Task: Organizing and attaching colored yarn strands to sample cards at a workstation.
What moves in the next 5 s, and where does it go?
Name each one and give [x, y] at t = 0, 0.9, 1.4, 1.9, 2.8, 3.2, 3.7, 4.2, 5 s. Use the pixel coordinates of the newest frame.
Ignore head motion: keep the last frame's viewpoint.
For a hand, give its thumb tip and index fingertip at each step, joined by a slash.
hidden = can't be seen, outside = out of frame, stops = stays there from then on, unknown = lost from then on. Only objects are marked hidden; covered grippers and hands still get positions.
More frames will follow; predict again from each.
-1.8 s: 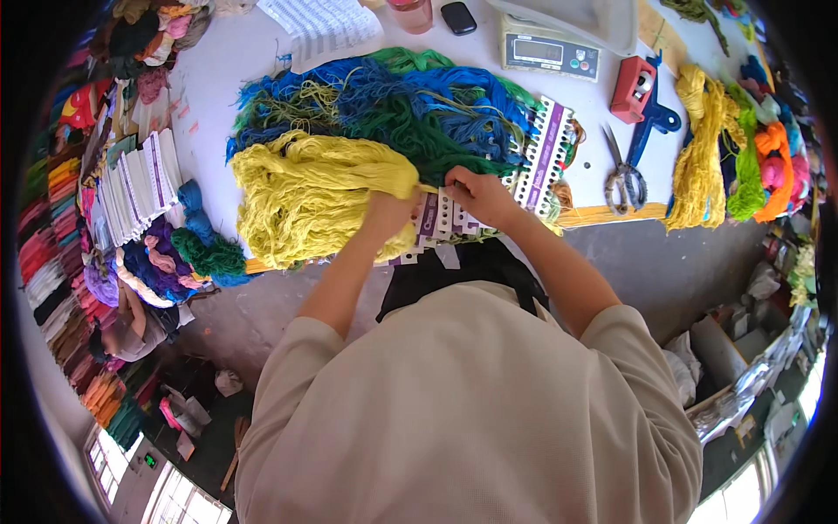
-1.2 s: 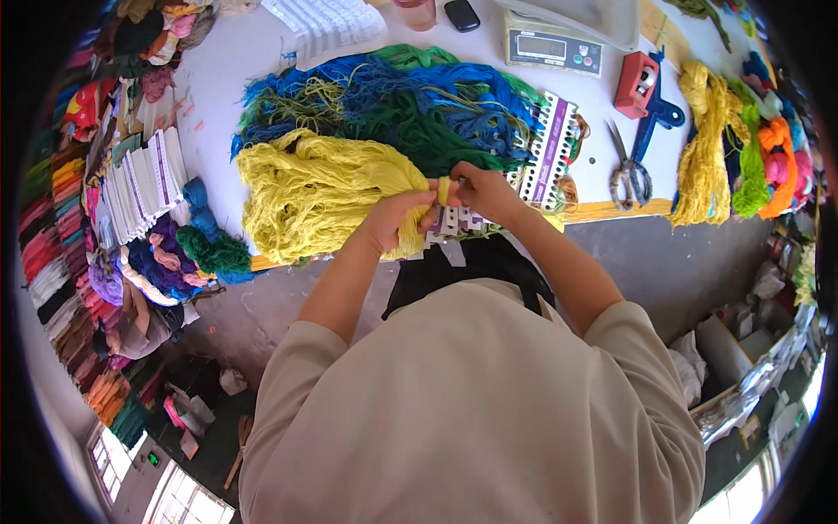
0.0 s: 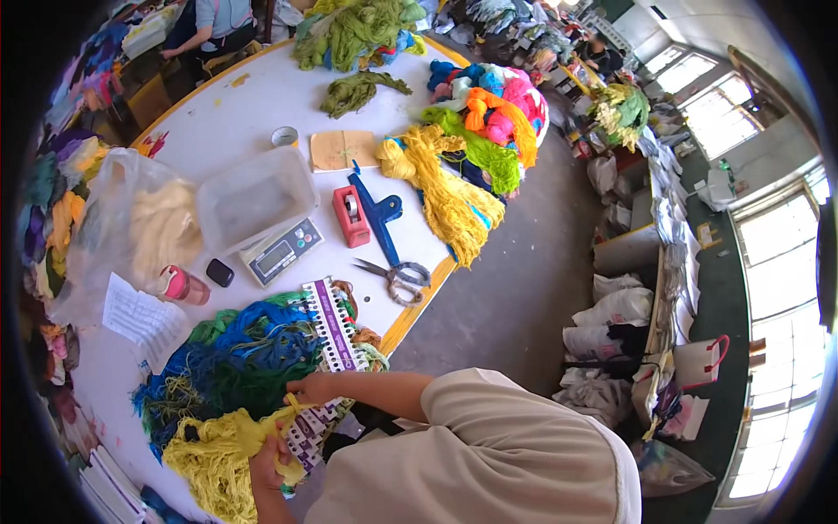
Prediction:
yellow-green yarn bundle: [225, 452] [222, 453] [231, 454] [230, 454] [232, 453] [230, 451] [234, 452] [205, 471] outside
white and purple punched sample card: [314, 422] [319, 422] [336, 406] [333, 410] [330, 409] [330, 412] [330, 411] [329, 402] [329, 377]
left hand: [271, 437]/[278, 437] [281, 412]/[279, 413] [291, 415]/[282, 406] [298, 413]/[289, 414] [299, 416]/[290, 414] [297, 414]/[287, 417] [295, 402]/[295, 409] [206, 457]/[222, 446] outside/[166, 493]
right hand: [286, 401]/[293, 396] [289, 409]/[297, 395] [302, 392]/[300, 390] [302, 393]/[300, 390] [301, 399]/[298, 392] [300, 397]/[299, 392] [301, 397]/[299, 393] [296, 394]/[294, 391] [210, 495]/[218, 497]

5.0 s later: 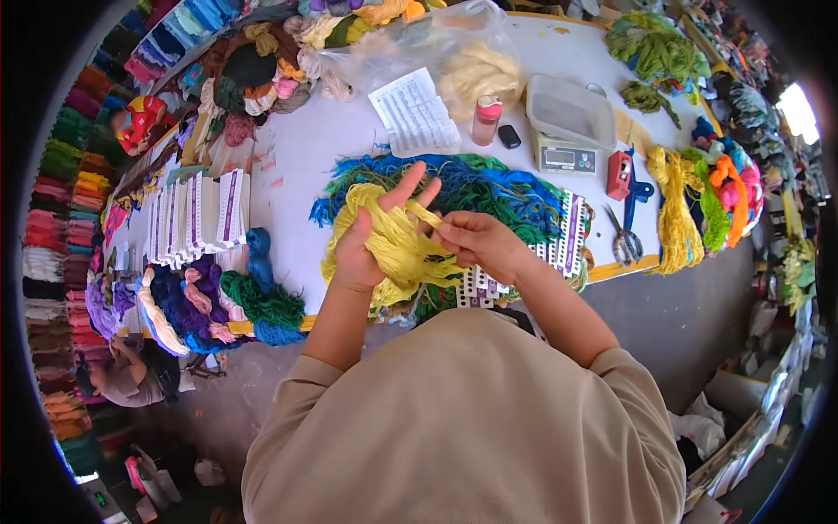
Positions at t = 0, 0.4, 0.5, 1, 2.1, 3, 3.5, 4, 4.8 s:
yellow-green yarn bundle: [386, 246] [365, 248] [361, 249] [401, 238] [426, 250] [435, 242] [435, 253] [445, 235] [426, 248]
white and purple punched sample card: [484, 282] [484, 282] [484, 282] [484, 282] [550, 232] [546, 243] [547, 255] [545, 251] [536, 257]
left hand: [360, 209]/[424, 177] [247, 215]/[261, 202] [212, 225]/[222, 213] [438, 221]/[454, 218] [513, 257]/[512, 259] [507, 241]/[505, 245] [522, 267]/[524, 265] [422, 215]/[426, 213] [509, 263]/[501, 254]
right hand: [446, 222]/[443, 233] [656, 216]/[648, 218] [686, 225]/[680, 229] [568, 243]/[566, 240] [525, 247]/[524, 248] [528, 254]/[527, 254] [526, 262]/[520, 256] [529, 249]/[525, 251] [526, 254]/[525, 251]

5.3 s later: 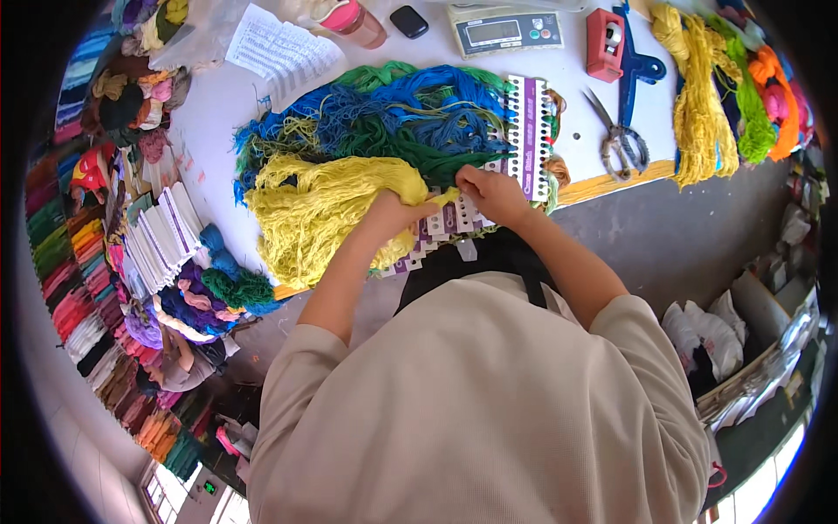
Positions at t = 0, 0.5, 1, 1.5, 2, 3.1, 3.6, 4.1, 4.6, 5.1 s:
yellow-green yarn bundle: [330, 212] [338, 210] [331, 213] [331, 211] [333, 212] [284, 247] [252, 300] [254, 314] [256, 287] [306, 230]
left hand: [437, 207]/[426, 204] [448, 197]/[439, 186] [443, 203]/[434, 189] [446, 192]/[439, 193] [441, 194]/[437, 203] [223, 273]/[251, 210] [215, 310]/[255, 225] [207, 323]/[262, 235] [164, 276]/[162, 256] [358, 204]/[373, 200]
right hand: [465, 186]/[465, 182] [453, 193]/[462, 182] [457, 192]/[460, 182] [459, 188]/[460, 183] [459, 188]/[461, 184] [400, 192]/[402, 181] [299, 257]/[305, 247] [329, 263]/[330, 271] [706, 180]/[704, 187] [540, 169]/[537, 164]

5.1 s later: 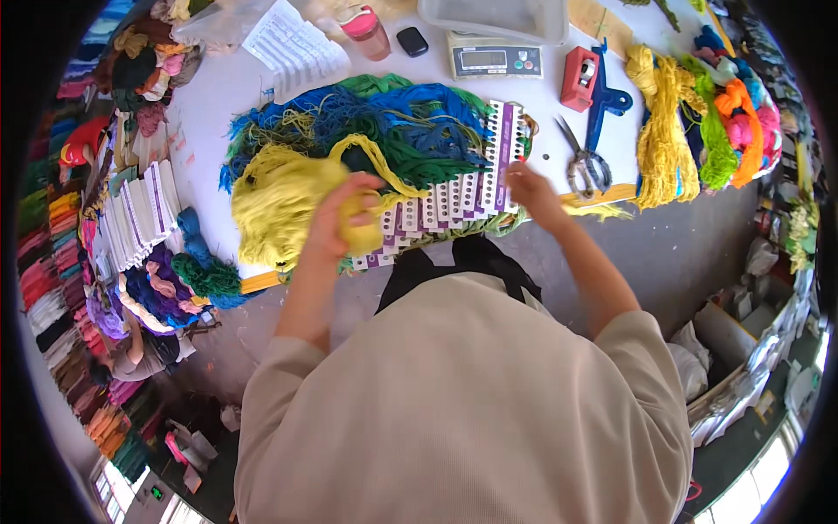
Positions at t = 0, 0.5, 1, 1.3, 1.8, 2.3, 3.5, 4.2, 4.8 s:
yellow-green yarn bundle: [295, 203] [334, 200] [334, 200] [325, 198] [326, 193] [336, 203] [328, 200] [329, 201] [316, 191]
white and purple punched sample card: [465, 196] [457, 207] [454, 206] [454, 208] stops
left hand: [347, 186]/[361, 185] [440, 190]/[437, 192] [440, 192]/[440, 199] [405, 190]/[405, 196] [421, 192]/[422, 190] [433, 199]/[440, 203] [424, 195]/[419, 186] [439, 202]/[425, 191] [397, 190]/[384, 182]
right hand: [511, 180]/[509, 176] [451, 188]/[451, 184] [449, 186]/[451, 182] [452, 188]/[453, 183] [451, 192]/[452, 186] [449, 197]/[450, 187] [448, 188]/[447, 185] stops

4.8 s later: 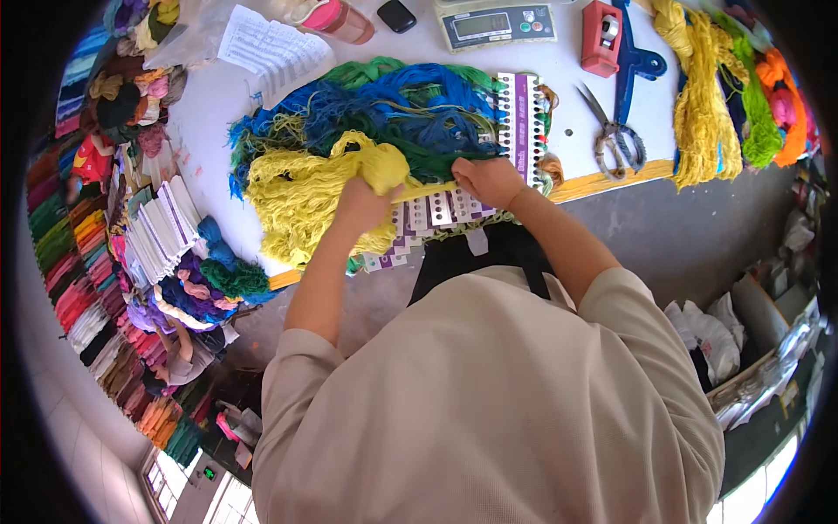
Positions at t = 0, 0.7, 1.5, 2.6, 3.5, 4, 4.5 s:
yellow-green yarn bundle: [317, 200] [268, 259] [259, 272] [345, 201] [345, 200] [329, 205] [333, 205]
white and purple punched sample card: [469, 206] [391, 270] [391, 270] [480, 194] [476, 200] stops
left hand: [402, 188]/[389, 178] [313, 298]/[315, 188] [204, 235]/[217, 203] [467, 183]/[465, 185] [454, 185]/[451, 191] [432, 181]/[428, 180] [440, 176]/[437, 179]
right hand: [459, 178]/[462, 172] [337, 231]/[337, 224] [594, 193]/[585, 193] [479, 175]/[478, 168] [472, 181]/[475, 172] stops

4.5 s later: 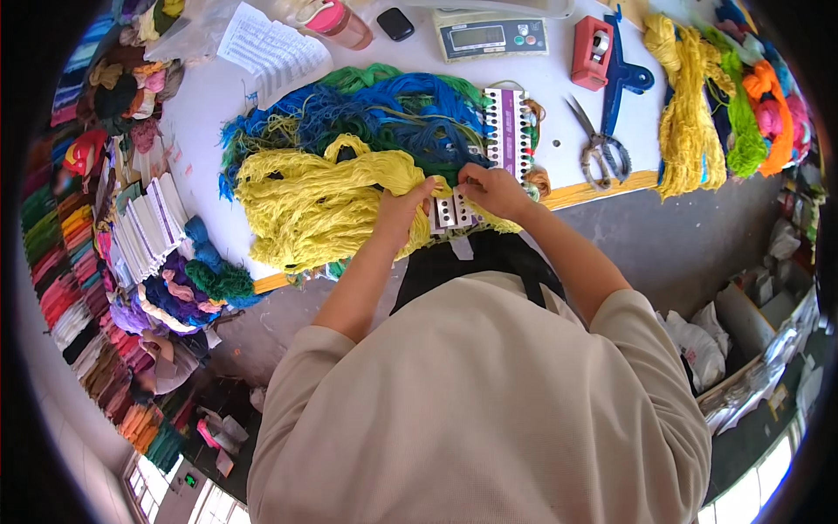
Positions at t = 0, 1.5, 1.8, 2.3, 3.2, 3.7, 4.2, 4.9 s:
left hand: [431, 181]/[428, 185] [376, 192]/[388, 190] [277, 177]/[285, 174] [263, 175]/[271, 173] [432, 199]/[421, 182] [457, 197]/[441, 200] [457, 195]/[447, 184] [457, 193]/[447, 182]

